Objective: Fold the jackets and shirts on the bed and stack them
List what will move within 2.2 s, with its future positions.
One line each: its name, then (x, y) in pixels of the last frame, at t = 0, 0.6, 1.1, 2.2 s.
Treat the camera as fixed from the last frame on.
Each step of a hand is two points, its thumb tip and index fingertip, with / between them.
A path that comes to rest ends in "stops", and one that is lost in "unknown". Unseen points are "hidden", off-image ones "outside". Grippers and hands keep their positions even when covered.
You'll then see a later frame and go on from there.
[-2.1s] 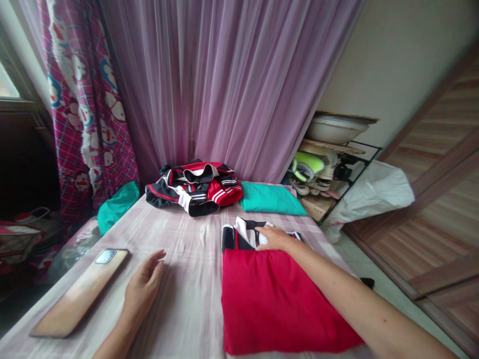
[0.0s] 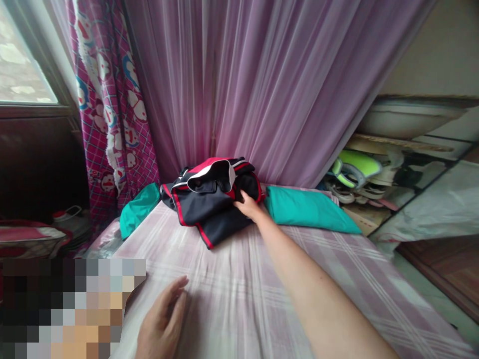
teal jacket: (308, 210) (314, 212) (328, 304) (325, 291)
right hand: (233, 202)/(237, 189) (300, 216)/(295, 212) (300, 252)/(295, 230) (308, 237)/(315, 220)

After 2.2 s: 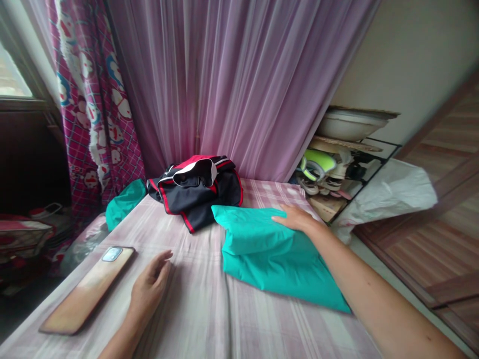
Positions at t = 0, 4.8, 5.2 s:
teal jacket: (277, 254) (259, 265) (278, 269)
left hand: (169, 263)/(170, 255) (151, 296)/(171, 271) (145, 282)/(168, 263)
right hand: (271, 219)/(279, 206) (347, 306)/(315, 283) (348, 269)/(324, 264)

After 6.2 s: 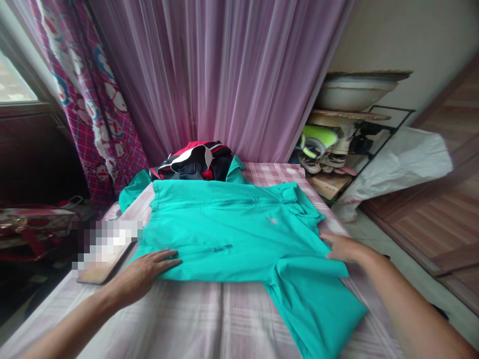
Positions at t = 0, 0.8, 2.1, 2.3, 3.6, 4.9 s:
teal jacket: (236, 235) (228, 242) (237, 241) (233, 235) (227, 229) (235, 226)
left hand: (150, 273)/(180, 262) (205, 238)/(204, 223) (202, 250)/(202, 230) (198, 246)/(199, 228) (192, 262)/(194, 241) (190, 262)/(191, 247)
right hand: (324, 254)/(314, 240) (280, 216)/(279, 211) (255, 232)/(254, 221) (254, 232)/(255, 220) (303, 241)/(308, 231) (313, 244)/(310, 235)

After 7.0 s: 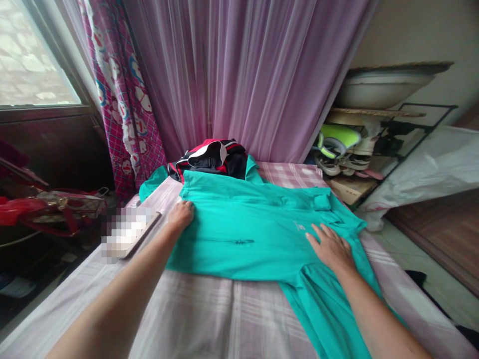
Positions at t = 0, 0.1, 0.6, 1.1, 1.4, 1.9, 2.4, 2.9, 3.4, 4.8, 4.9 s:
left hand: (192, 206)/(191, 206) (182, 204)/(183, 203) (186, 203)/(183, 204) (188, 200)/(185, 196) (182, 208)/(177, 199) (178, 221)/(170, 226) (177, 214)/(176, 210) (176, 222)/(168, 220) (164, 254)/(165, 232) (195, 238)/(195, 227) (194, 239)/(195, 227)
right hand: (310, 234)/(313, 226) (310, 234)/(313, 226) (310, 235)/(313, 227) (310, 234)/(312, 227) (310, 234)/(313, 226) (310, 233)/(312, 226) (310, 234)/(313, 226) (311, 233)/(313, 225) (273, 278)/(269, 277) (306, 239)/(307, 231) (307, 240)/(307, 232)

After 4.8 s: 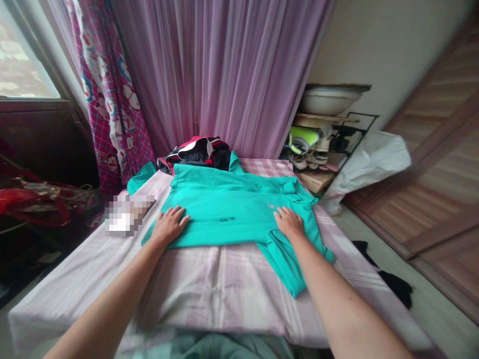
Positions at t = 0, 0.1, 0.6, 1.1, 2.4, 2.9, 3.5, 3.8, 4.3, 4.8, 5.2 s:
right hand: (276, 213)/(277, 209) (276, 213)/(277, 209) (276, 214)/(277, 210) (280, 214)/(286, 208) (275, 217)/(278, 209) (293, 225)/(289, 218) stops

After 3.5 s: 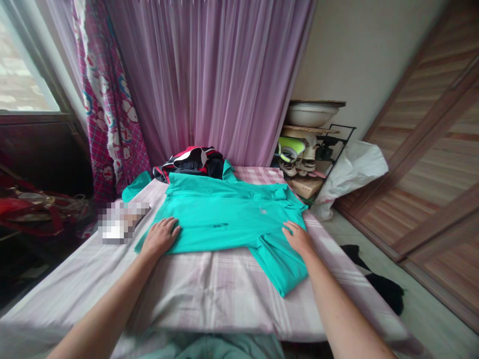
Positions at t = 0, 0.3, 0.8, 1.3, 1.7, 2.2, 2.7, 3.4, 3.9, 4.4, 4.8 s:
teal jacket: (228, 213) (228, 213) (228, 213) (228, 213) (228, 213) (228, 213) (228, 216) (220, 208) stops
right hand: (285, 228)/(282, 224) (285, 228)/(281, 224) (285, 229)/(281, 225) (285, 229)/(281, 225) (285, 229)/(282, 225) (289, 227)/(285, 224) (302, 246)/(314, 256) (266, 180)/(265, 184) (269, 210)/(275, 216) unknown

